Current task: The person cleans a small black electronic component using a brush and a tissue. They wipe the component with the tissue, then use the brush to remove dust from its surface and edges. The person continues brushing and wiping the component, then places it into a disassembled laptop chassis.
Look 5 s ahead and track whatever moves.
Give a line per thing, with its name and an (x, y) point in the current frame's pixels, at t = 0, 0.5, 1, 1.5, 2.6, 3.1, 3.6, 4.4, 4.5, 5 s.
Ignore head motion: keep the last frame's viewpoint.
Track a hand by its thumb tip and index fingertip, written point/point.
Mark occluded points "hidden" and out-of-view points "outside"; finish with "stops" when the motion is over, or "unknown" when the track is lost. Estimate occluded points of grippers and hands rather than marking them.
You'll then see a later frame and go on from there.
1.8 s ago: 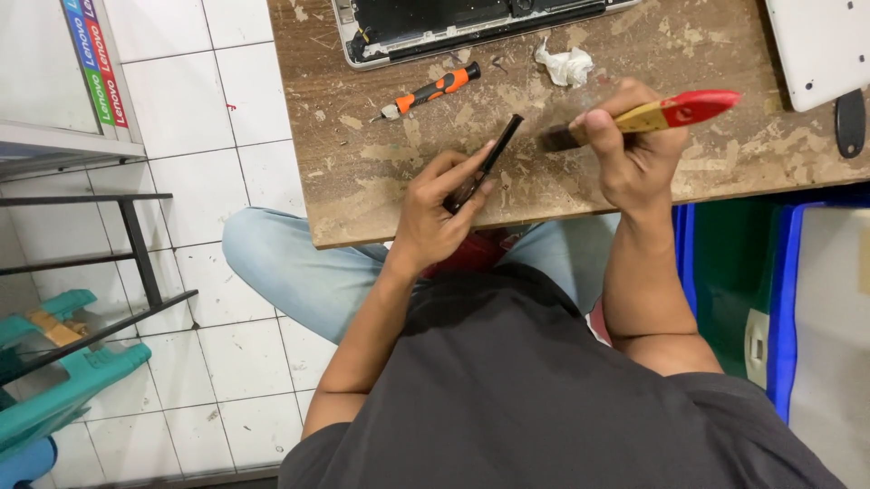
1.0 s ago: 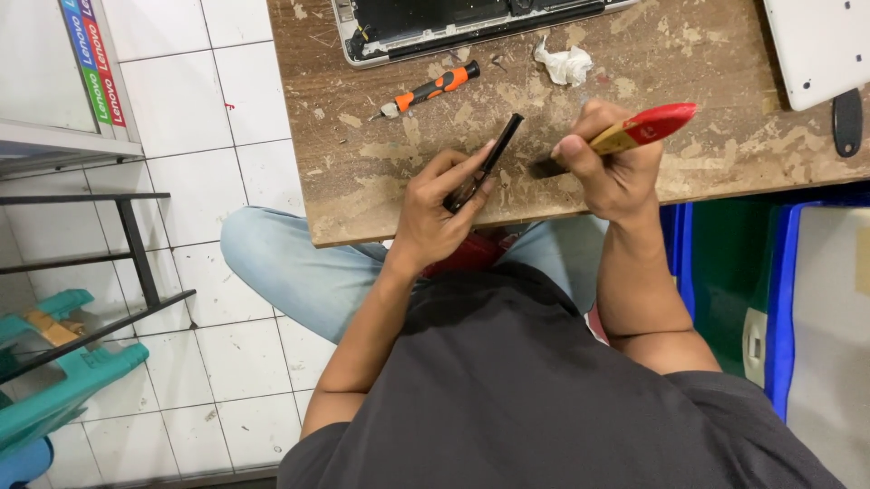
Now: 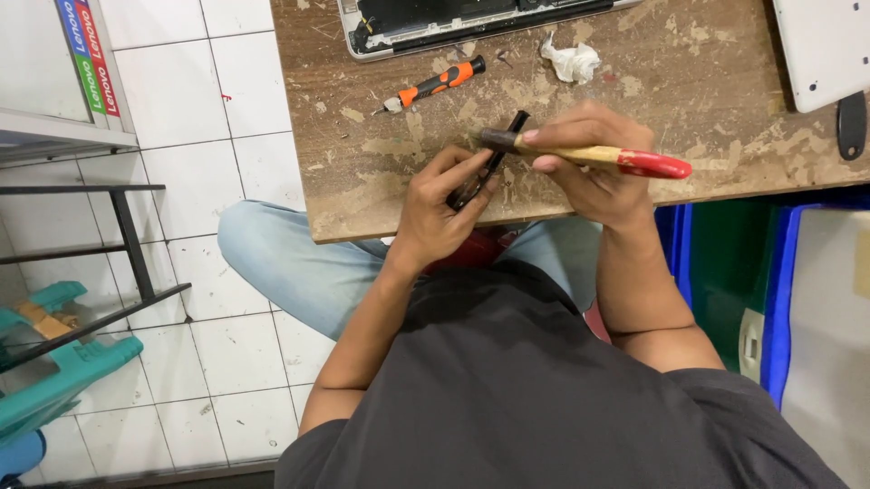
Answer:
paintbrush with red-tipped wooden handle: (585, 153) (581, 154) (595, 151) (594, 154) (595, 142) (609, 126) (616, 121) (615, 121) (615, 124) (622, 124)
right hand: (525, 157)/(524, 137) (530, 156)/(529, 137) (539, 153)/(537, 159) (554, 152)/(552, 171) (547, 140)/(542, 133) (568, 124)/(555, 105) (577, 114)/(564, 109) (578, 113)/(574, 91) (579, 110)/(569, 94) (583, 117)/(569, 106)

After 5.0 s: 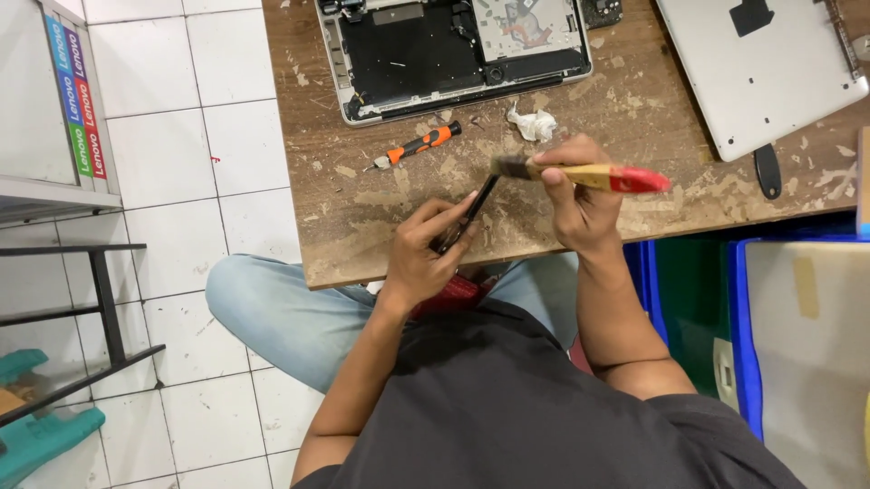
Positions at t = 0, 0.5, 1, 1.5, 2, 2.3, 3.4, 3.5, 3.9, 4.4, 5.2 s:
paintbrush with red-tipped wooden handle: (580, 175) (584, 165) (571, 173) (569, 176) (565, 185) (555, 190) (569, 149) (577, 144) (549, 173) (562, 167) (541, 153)
black laptop heatsink: (469, 213) (471, 210) (475, 204) (473, 204) (477, 204) (472, 206) (471, 205) (472, 203) (461, 198) (444, 178) (445, 182)
left hand: (475, 228)/(475, 198) (479, 221)/(481, 192) (479, 218)/(481, 192) (480, 218)/(482, 191) (485, 217)/(484, 189) (482, 218)/(481, 193) (478, 220)/(476, 197) (479, 220)/(479, 196) (468, 209)/(466, 181) (455, 192)/(456, 171) (449, 194)/(450, 168)
right hand: (548, 170)/(535, 162) (559, 164)/(543, 148) (546, 174)/(530, 152) (536, 176)/(523, 172) (527, 189)/(520, 192) (518, 190)/(513, 187) (545, 144)/(538, 163) (546, 139)/(533, 145) (508, 179)/(507, 174) (535, 167)/(522, 164) (519, 147)/(514, 143)

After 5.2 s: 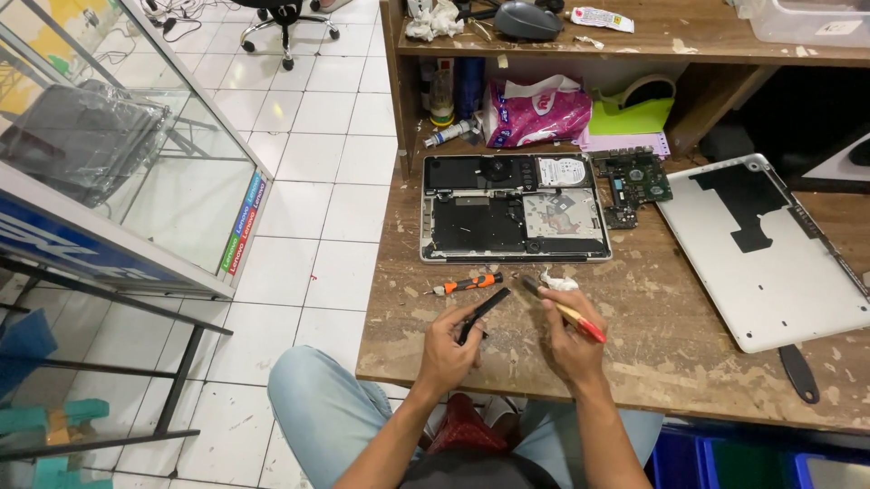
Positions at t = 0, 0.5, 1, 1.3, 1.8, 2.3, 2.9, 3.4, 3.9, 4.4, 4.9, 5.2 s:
paintbrush with red-tipped wooden handle: (561, 308) (549, 326) (558, 318) (563, 325) (559, 335) (552, 334) (564, 331) (622, 223) (616, 217) (582, 218) (573, 233) (588, 227)
black laptop heatsink: (480, 312) (476, 311) (472, 314) (473, 312) (479, 318) (486, 313) (488, 315) (508, 222) (529, 208) (510, 211) (508, 219) (505, 210)
left hand: (481, 322)/(486, 304) (471, 317)/(483, 311) (468, 315)/(481, 308) (476, 315)/(485, 304) (481, 316)/(487, 303) (484, 319)/(489, 307) (473, 313)/(483, 300) (508, 223)/(516, 217) (528, 217)/(534, 199) (512, 218)/(509, 209) (514, 223)/(511, 215) (510, 217)/(506, 207)
right hand: (544, 301)/(540, 297) (525, 321)/(524, 316) (538, 310)/(540, 301) (546, 314)/(546, 314) (542, 328)/(545, 324) (530, 320)/(534, 323) (547, 315)/(549, 326) (610, 209)/(607, 221) (604, 210)/(600, 209) (563, 207)/(559, 203) (553, 234)/(551, 225) (569, 217)/(562, 210)

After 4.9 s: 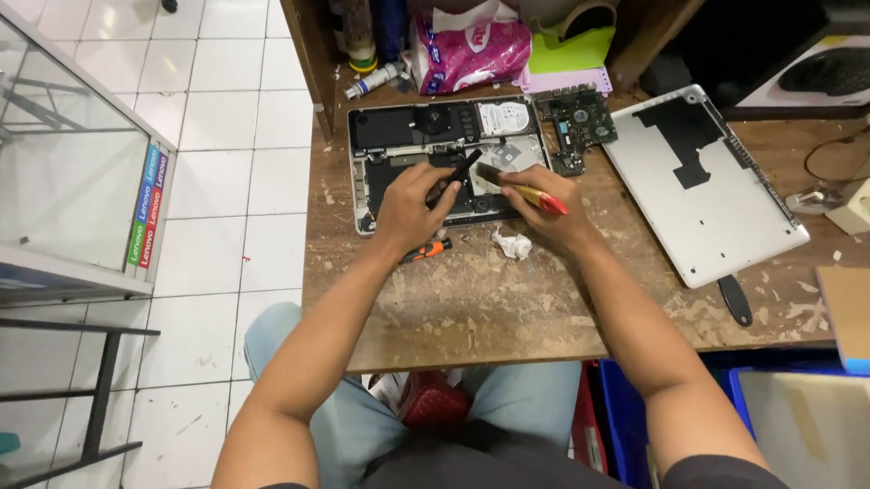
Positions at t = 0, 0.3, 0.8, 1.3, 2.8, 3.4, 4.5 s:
black laptop heatsink: (451, 181) (447, 171) (456, 158) (453, 167) (457, 168) (439, 158) (434, 163)
left hand: (458, 184)/(454, 175) (453, 178)/(447, 167) (457, 167)/(454, 155) (455, 176)/(452, 165) (460, 179)/(458, 166) (439, 157)/(452, 151) (426, 145)/(443, 159)
right hand: (502, 192)/(499, 183) (518, 172)/(510, 164) (489, 176)/(489, 165) (503, 166)/(506, 152) (507, 167)/(511, 154) (488, 179)/(496, 171) (482, 197)/(488, 187)

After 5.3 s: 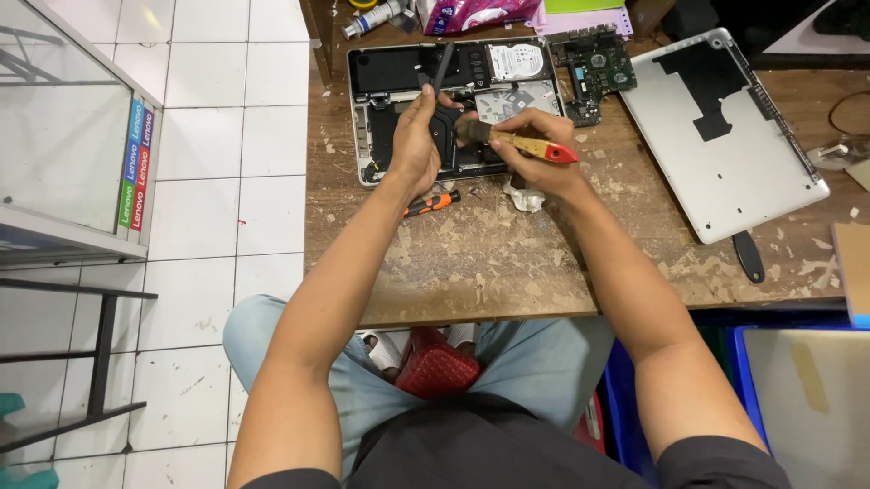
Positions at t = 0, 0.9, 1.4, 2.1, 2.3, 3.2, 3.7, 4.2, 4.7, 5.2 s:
paintbrush with red-tipped wooden handle: (518, 141) (509, 136) (508, 143) (509, 151) (509, 151) (519, 140) (506, 172) (500, 205) (494, 219) (476, 242)
black laptop heatsink: (440, 111) (453, 126) (454, 128) (444, 120) (441, 116) (430, 124) (422, 125) (400, 104) (392, 97) (363, 84)
left hand: (428, 85)/(450, 102) (414, 82)/(467, 120) (412, 83)/(467, 122) (411, 84)/(449, 111) (413, 84)/(446, 110) (432, 108)/(465, 109) (423, 104)/(456, 112) (405, 109)/(397, 87) (396, 80)/(385, 87) (333, 63)/(338, 43)
right hand: (491, 144)/(496, 136) (492, 141)/(487, 127) (485, 147)/(483, 139) (485, 160)/(487, 163) (487, 160)/(486, 158) (501, 144)/(496, 142) (494, 189)/(501, 198) (506, 228)/(527, 224) (506, 246)/(501, 242) (519, 197)/(535, 188)

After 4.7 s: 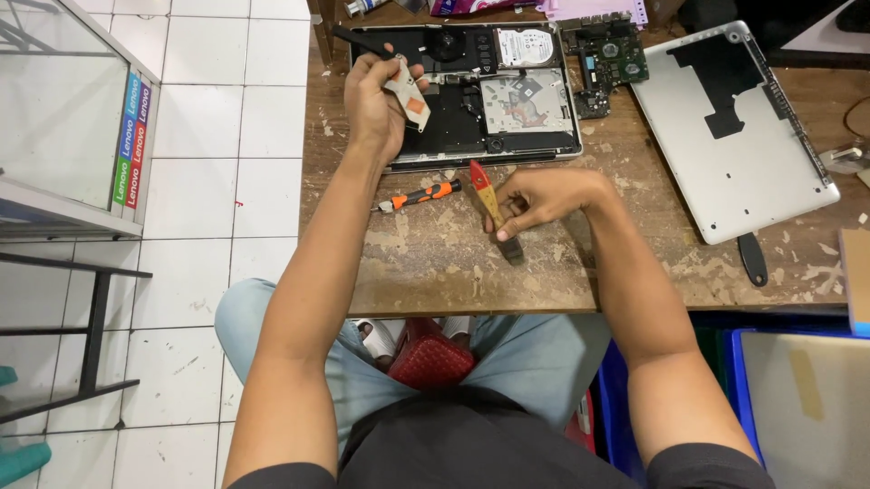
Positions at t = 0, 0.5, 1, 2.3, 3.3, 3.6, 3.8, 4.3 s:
paintbrush with red-tipped wooden handle: (495, 211) (476, 233) stops
black laptop heatsink: (394, 79) (364, 64) (367, 73) (455, 97) (493, 112) (495, 112) (494, 111) (477, 112)
crumpled white tissue: (525, 192) (525, 192) (519, 211) (529, 121) (523, 132) (521, 137) (529, 125) (523, 177)
left hand: (399, 62)/(387, 69) (333, 41)/(338, 19) (355, 39)/(343, 27) (445, 81)/(453, 53) (470, 116)/(494, 93) (471, 115)/(506, 92) (469, 113)/(496, 91) (483, 106)/(496, 119)
right hand: (506, 239)/(501, 234) (521, 189)/(538, 180) (536, 217)/(536, 196) (511, 122)/(516, 112) (497, 127)/(502, 125) (493, 136)/(495, 135) (511, 117)/(514, 117) (527, 153)/(520, 149)

